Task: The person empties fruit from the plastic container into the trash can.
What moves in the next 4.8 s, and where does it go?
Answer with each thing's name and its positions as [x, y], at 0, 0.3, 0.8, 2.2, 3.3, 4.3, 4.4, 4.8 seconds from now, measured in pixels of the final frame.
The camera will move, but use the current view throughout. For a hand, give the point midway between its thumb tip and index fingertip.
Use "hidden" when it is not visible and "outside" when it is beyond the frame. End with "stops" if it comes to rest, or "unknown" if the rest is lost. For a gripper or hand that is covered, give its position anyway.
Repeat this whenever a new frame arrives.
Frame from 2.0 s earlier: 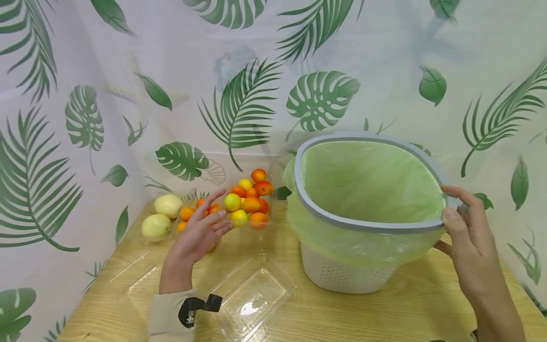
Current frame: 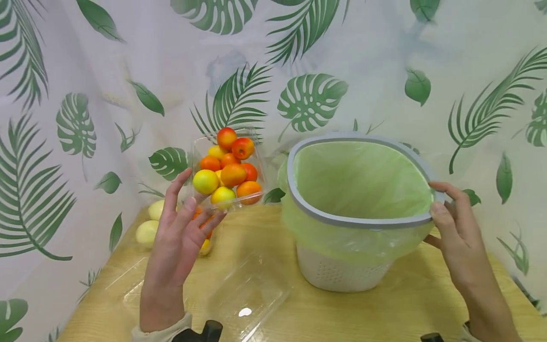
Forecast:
clear plastic container of cherry tomatoes: [227, 171] [240, 167] [249, 153] [298, 138] [312, 134] stops
left hand: [208, 182] [218, 180] [230, 167] [282, 156] [310, 165] [313, 169] stops

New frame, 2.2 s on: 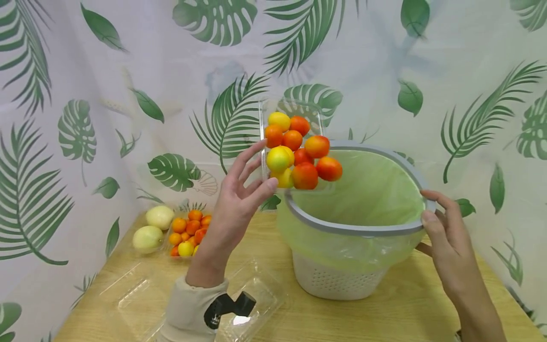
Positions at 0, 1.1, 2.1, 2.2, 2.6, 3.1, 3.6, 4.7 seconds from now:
clear plastic container of cherry tomatoes: [293, 145] [306, 141] [309, 139] [310, 140] [309, 139] [306, 140] [234, 142] [232, 220]
left hand: [278, 162] [304, 172] [308, 175] [308, 175] [308, 176] [306, 175] [230, 174] [232, 206]

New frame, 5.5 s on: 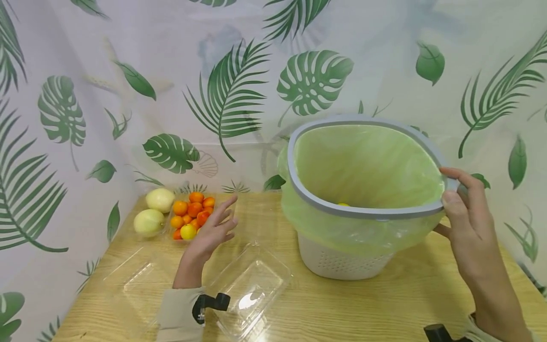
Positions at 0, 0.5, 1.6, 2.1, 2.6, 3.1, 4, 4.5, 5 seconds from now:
clear plastic container of cherry tomatoes: [251, 219] [262, 224] stops
clear plastic container of cherry tomatoes: [191, 218] [191, 218] [192, 220] [200, 213] [207, 215] [208, 214] [208, 210] [202, 195] [199, 185]
left hand: [249, 205] [245, 207] [191, 218] [205, 220] [203, 215] [208, 218] [205, 207] [197, 197] [193, 187]

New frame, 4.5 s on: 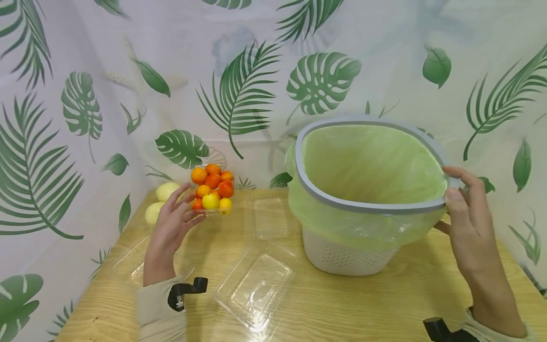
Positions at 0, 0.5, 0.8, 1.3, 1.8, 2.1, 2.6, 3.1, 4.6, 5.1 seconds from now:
clear plastic container of cherry tomatoes: [211, 190] [209, 180] [207, 174] [210, 166] [216, 161] [225, 151] [260, 134] [291, 120] [323, 122] [326, 124]
left hand: [206, 192] [203, 182] [199, 176] [201, 172] [206, 168] [214, 159] [243, 140] [272, 130] [313, 138] [318, 141]

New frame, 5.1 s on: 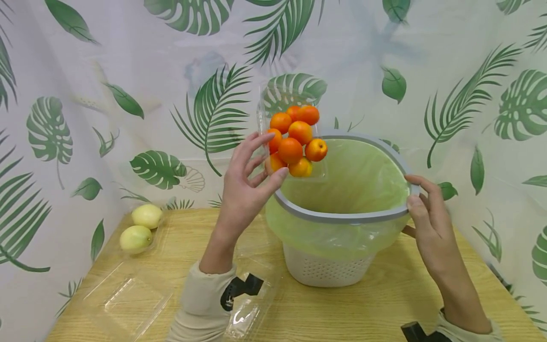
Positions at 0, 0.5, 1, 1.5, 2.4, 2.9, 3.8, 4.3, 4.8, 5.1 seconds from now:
clear plastic container of cherry tomatoes: [292, 138] [291, 137] [293, 136] [297, 134] [301, 134] [302, 137] [238, 129] [201, 158] [184, 193] [187, 227]
left hand: [288, 155] [292, 160] [294, 164] [299, 170] [300, 171] [302, 171] [256, 165] [194, 179] [183, 196] [185, 207]

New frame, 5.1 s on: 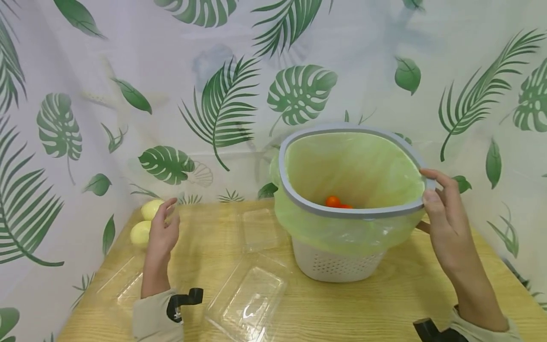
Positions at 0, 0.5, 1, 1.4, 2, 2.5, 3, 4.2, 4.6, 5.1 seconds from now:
clear plastic container of cherry tomatoes: [195, 222] [209, 227] stops
clear plastic container with two pale yellow fruits: [148, 224] [148, 224] [148, 224] [148, 224] [148, 224] [151, 224] [148, 226] [143, 203] [145, 189] [154, 183]
left hand: [193, 202] [201, 212] [179, 203] [154, 210] [149, 228] [154, 234] [149, 234] [146, 206] [146, 197] [153, 189]

